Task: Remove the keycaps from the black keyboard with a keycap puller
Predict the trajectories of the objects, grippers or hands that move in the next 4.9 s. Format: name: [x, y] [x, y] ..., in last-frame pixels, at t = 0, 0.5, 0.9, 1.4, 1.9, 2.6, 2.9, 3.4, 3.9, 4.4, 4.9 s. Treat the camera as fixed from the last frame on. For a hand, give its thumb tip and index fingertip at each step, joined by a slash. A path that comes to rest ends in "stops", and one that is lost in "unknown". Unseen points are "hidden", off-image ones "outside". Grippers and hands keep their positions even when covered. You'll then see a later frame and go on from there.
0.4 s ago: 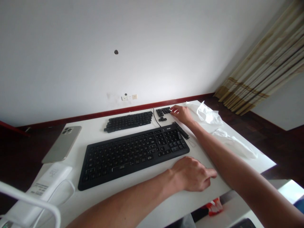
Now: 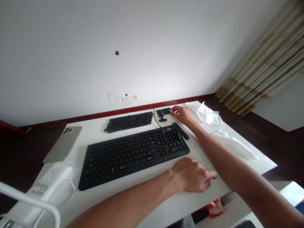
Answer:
black keycap: hidden hidden [182, 134] [177, 113] [173, 112] [173, 112] [173, 112] hidden hidden hidden hidden
right hand: [172, 113]/[171, 111] [182, 138]/[177, 130] [183, 139]/[176, 135] [176, 115]/[176, 113] [175, 114]/[173, 112] [174, 113]/[173, 111] [174, 113]/[172, 112] [172, 112]/[168, 111] [171, 113]/[164, 113] [170, 114]/[164, 114] [174, 111]/[171, 111]

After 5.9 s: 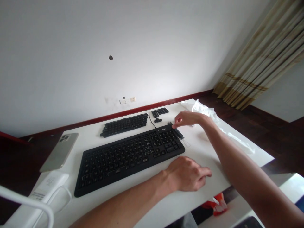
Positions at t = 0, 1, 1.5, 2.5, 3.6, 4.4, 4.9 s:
black keycap puller with wire loop: [178, 132] [176, 118] [172, 123] [170, 125] [170, 130] [178, 129] [168, 118]
left hand: [206, 178]/[209, 176] [190, 172]/[194, 165] [172, 158]/[166, 145] [174, 157]/[167, 146] [166, 161]/[168, 146] [169, 161]/[168, 144] [167, 147]/[161, 131]
right hand: [172, 127]/[178, 127] [176, 117]/[174, 116] [170, 122]/[167, 123] [170, 127]/[166, 128] [170, 144]/[166, 146] [178, 142]/[171, 142] [167, 125]/[164, 124]

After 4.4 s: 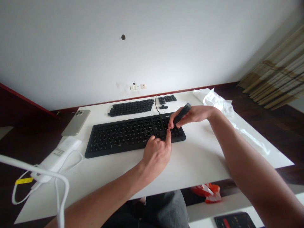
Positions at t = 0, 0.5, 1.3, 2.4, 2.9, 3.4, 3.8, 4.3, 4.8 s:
black keycap puller with wire loop: [181, 115] [172, 103] [138, 106] [142, 106] [142, 106] [142, 105] [143, 106] [161, 113] [186, 105]
black keycap: hidden hidden [167, 131] [170, 105] [169, 104] [169, 103] [168, 103] hidden hidden
left hand: [168, 146]/[169, 131] [166, 132]/[163, 116] [143, 113]/[146, 115] [146, 114]/[148, 115] [145, 113]/[148, 115] [145, 114]/[148, 115] [147, 114]/[149, 114] [158, 123]/[159, 118] [170, 139]/[168, 127]
right hand: [178, 128]/[171, 128] [170, 110]/[167, 110] [169, 138]/[167, 131] [170, 106]/[169, 105] [170, 105]/[169, 103] [169, 104]/[169, 102] [169, 104]/[169, 102] [163, 119]/[156, 114] [183, 109]/[179, 110]

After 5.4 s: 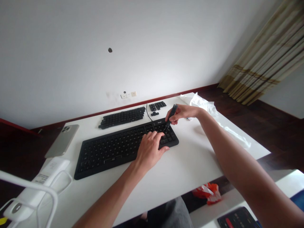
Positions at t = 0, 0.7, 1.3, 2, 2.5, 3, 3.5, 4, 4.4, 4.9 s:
black keycap puller with wire loop: [171, 115] [170, 117] [168, 122] [169, 124] [174, 120] [173, 110] [154, 124] [142, 122] stops
black keycap: hidden hidden hidden hidden hidden hidden hidden [165, 136] [165, 113] [162, 110]
left hand: [168, 147]/[164, 136] [167, 148]/[168, 137] [167, 149]/[165, 136] [166, 149]/[166, 136] [167, 149]/[167, 135] [165, 144]/[164, 126] [153, 130]/[149, 119] [143, 126]/[145, 126] stops
right hand: [170, 122]/[167, 122] [169, 126]/[164, 126] [168, 132]/[162, 132] [165, 135]/[165, 137] [170, 133]/[169, 135] [162, 115]/[162, 119] [146, 131]/[147, 131] [165, 141]/[164, 135] [164, 115]/[165, 113] [161, 112]/[162, 110]

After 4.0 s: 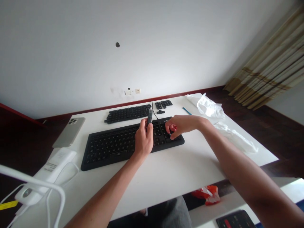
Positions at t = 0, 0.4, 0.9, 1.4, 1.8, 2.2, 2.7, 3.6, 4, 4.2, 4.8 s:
black keycap puller with wire loop: [150, 119] [150, 118] [149, 119] [149, 119] [150, 119] [150, 119] [150, 119] [150, 119] [150, 119] [150, 119] [156, 122]
black keycap: [171, 134] [172, 112] [169, 108] [168, 108] [167, 108] [168, 108] [170, 108] [168, 108] [168, 107] [168, 107] hidden
left hand: [151, 123]/[152, 124] [150, 124]/[152, 124] [150, 123]/[152, 124] [150, 124]/[152, 124] [150, 123]/[152, 124] [151, 124]/[152, 125] [151, 124]/[153, 125] [151, 124]/[153, 124] [151, 124]/[153, 124] [151, 124]/[153, 124] [157, 126]/[158, 122]
right hand: [172, 140]/[171, 134] [171, 114]/[173, 112] [167, 110]/[169, 109] [169, 109]/[169, 109] [168, 109]/[167, 107] [169, 109]/[167, 108] [170, 109]/[170, 108] [169, 109]/[168, 108] [169, 108]/[168, 106] [168, 108]/[169, 106] [167, 122]/[160, 116]

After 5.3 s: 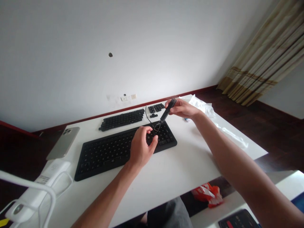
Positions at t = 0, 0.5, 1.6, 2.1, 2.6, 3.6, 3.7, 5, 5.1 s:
black keycap puller with wire loop: [167, 111] [174, 114] [172, 119] [171, 121] [174, 121] [154, 127] [151, 126] [144, 124] [144, 125]
black keycap: hidden hidden hidden hidden [168, 135] [166, 137] [166, 137] [166, 114] [166, 114]
left hand: [155, 136]/[153, 131] [168, 149]/[166, 135] [169, 149]/[170, 136] [169, 149]/[169, 136] [168, 148]/[169, 137] [154, 132]/[150, 118] [152, 131]/[149, 120] [147, 128]/[148, 123] [147, 129]/[148, 123]
right hand: [169, 112]/[166, 108] [178, 115]/[172, 112] [173, 124]/[167, 124] [169, 134]/[165, 135] [173, 134]/[167, 135] [155, 136]/[151, 129] [159, 136]/[156, 130] [167, 114]/[167, 114] [167, 118]/[166, 115]

